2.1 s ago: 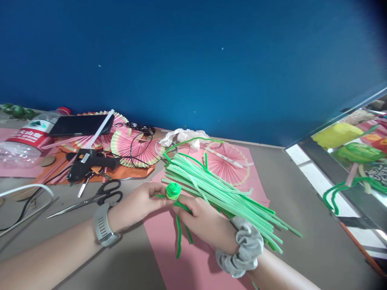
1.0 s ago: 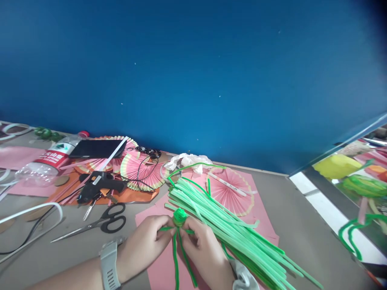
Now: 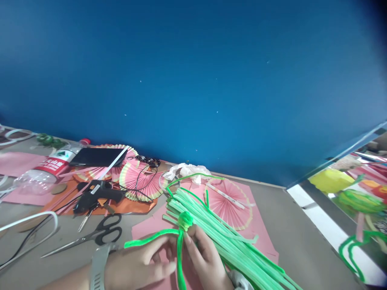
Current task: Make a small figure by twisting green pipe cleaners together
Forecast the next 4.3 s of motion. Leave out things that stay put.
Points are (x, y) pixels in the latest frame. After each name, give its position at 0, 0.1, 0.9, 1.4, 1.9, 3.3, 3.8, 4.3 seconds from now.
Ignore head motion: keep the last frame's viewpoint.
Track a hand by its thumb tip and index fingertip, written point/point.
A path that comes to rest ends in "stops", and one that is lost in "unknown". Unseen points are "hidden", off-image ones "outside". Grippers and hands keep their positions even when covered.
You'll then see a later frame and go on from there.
coiled green pipe cleaner figure: (184, 223) (182, 226) (176, 230) (180, 224) (177, 220) (172, 214) (177, 219) (178, 223)
pale mint pipe cleaner: hidden hidden hidden hidden hidden (173, 247) (170, 235) (172, 234)
left hand: (176, 266)/(181, 251) (174, 248)/(175, 243) (164, 242)/(169, 249) (170, 234)/(173, 245) (168, 227)/(166, 240) (166, 220)/(167, 231) (167, 227)/(166, 241) (169, 237)/(178, 229)
right hand: (186, 235)/(186, 246) (182, 238)/(184, 248) (178, 245)/(176, 249) (180, 239)/(178, 245) (181, 237)/(179, 247) (181, 248)/(183, 256) (177, 235)/(178, 246) (176, 241)/(181, 256)

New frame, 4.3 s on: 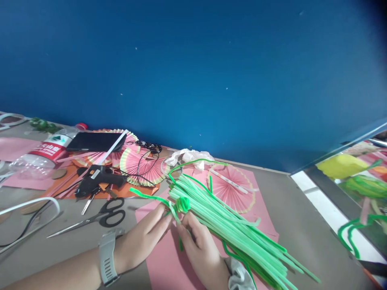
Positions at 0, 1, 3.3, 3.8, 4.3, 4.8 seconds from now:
coiled green pipe cleaner figure: (181, 206) (179, 216) (165, 187) (172, 193) (173, 196) (172, 197)
pale mint pipe cleaner: (175, 216) (175, 224) (217, 228) stops
bright green pipe cleaner: (233, 256) (233, 256) (301, 192) (188, 216) (179, 224) (176, 227)
left hand: (172, 219)/(181, 212) (173, 206)/(170, 221) (157, 196)/(159, 195) (168, 205)/(163, 217) (169, 207)/(165, 218) (164, 200)/(160, 219)
right hand: (179, 222)/(185, 236) (176, 224)/(170, 229) (285, 185)/(283, 181) (192, 218)/(190, 225) (182, 224)/(182, 233) (179, 227)/(178, 236)

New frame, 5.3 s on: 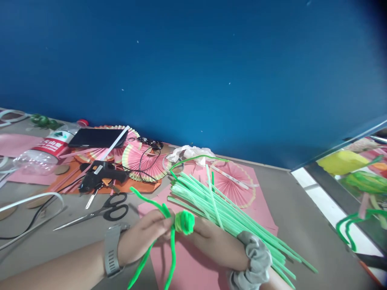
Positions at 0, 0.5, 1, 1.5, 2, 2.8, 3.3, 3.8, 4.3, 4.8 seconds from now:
coiled green pipe cleaner figure: (183, 222) (174, 197) (172, 194) (187, 224) (185, 227) (187, 206) (185, 207) (183, 208) (179, 201) (190, 255)
bright green pipe cleaner: (171, 221) (178, 227) (179, 226) (176, 227) (182, 231) (180, 235) (174, 235) (175, 232) (181, 229) (204, 232)
left hand: (174, 217)/(167, 231) (168, 198)/(161, 212) (167, 196)/(162, 210) (176, 219)/(171, 233) (179, 230)/(170, 244) (179, 218)/(177, 232) (178, 209)/(175, 223) (176, 203)/(178, 220) (175, 202)/(184, 212) (183, 233)/(184, 257)
right hand: (182, 227)/(175, 244) (180, 227)/(176, 254) (180, 226)/(176, 253) (181, 227)/(179, 248) (192, 242)/(193, 256) (186, 241)/(186, 256) (179, 248)/(180, 260) (178, 256)/(172, 256) (179, 246)/(175, 252) (187, 222)/(184, 234)

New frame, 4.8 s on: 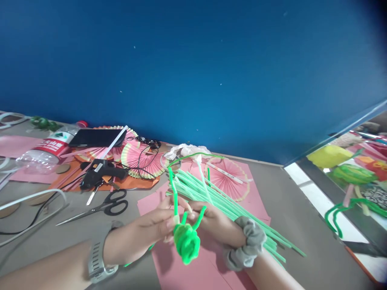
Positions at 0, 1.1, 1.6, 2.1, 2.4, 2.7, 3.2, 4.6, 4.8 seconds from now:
coiled green pipe cleaner figure: (186, 240) outside (191, 213) (183, 195) (192, 209) (192, 207) (207, 289) hidden (169, 177)
bright green pipe cleaner: (199, 219) outside (191, 249) (206, 251) (203, 246) (208, 212) (197, 239) (195, 190) (188, 198)
left hand: (179, 219)/(180, 241) outside (179, 225)/(186, 233) (170, 207)/(160, 229) (172, 222)/(177, 241) (178, 219)/(189, 225) (180, 274)/outside unknown
right hand: (184, 212)/(180, 224) outside unknown

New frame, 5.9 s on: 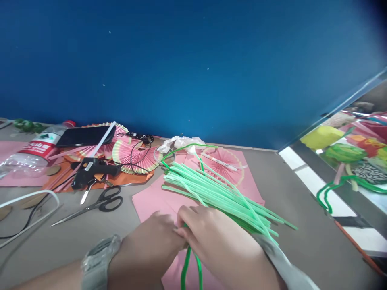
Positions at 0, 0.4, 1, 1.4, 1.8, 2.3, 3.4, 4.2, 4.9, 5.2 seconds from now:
coiled green pipe cleaner figure: (189, 258) (177, 192) (168, 180) (177, 183) (184, 193) (181, 200) (160, 173) (156, 174) (183, 260) (180, 250)
bright green pipe cleaner: (198, 266) (197, 203) (181, 199) (179, 199) (175, 190) (174, 217) (181, 206) (178, 192) (179, 220) (176, 224)
left hand: (180, 238)/(179, 253) (171, 203)/(175, 221) (166, 188)/(173, 186) (168, 193)/(172, 179) (167, 197)/(177, 188) (171, 196)/(179, 203) (159, 182)/(169, 176) (158, 181)/(165, 182) (167, 244)/(178, 253) (172, 232)/(179, 237)
right hand: (188, 227)/(185, 235) (190, 228)/(182, 234) (190, 204)/(173, 194) (178, 198)/(174, 207) (179, 198)/(179, 188) (184, 210)/(172, 190) (178, 206)/(175, 205) (181, 193)/(174, 192) (184, 211)/(178, 223) (179, 215)/(179, 230)

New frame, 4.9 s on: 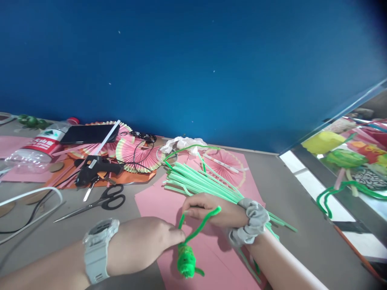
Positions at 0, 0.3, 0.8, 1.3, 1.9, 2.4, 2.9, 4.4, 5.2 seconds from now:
coiled green pipe cleaner figure: (186, 259) (183, 249) (188, 237) (183, 194) (177, 181) (193, 196) (200, 197) (181, 232) (175, 275)
bright green pipe cleaner: (183, 219) (179, 223) (183, 215) (176, 215) (172, 196) (190, 228) (190, 209) (187, 220) (190, 231)
left hand: (170, 243)/(181, 252) (174, 232)/(181, 237) (178, 223)/(181, 219) (169, 195)/(175, 204) (169, 193)/(176, 194) (178, 221)/(181, 181) (158, 193)/(161, 185) (180, 215)/(173, 225) (186, 251)/(185, 257)
right hand: (187, 211)/(182, 222) (183, 215)/(183, 230) (195, 209)/(187, 216) (193, 227)/(181, 222) (177, 197)/(173, 198) (183, 203)/(178, 200) (211, 196)/(199, 193) (209, 223)/(198, 231) (186, 238)/(187, 230)

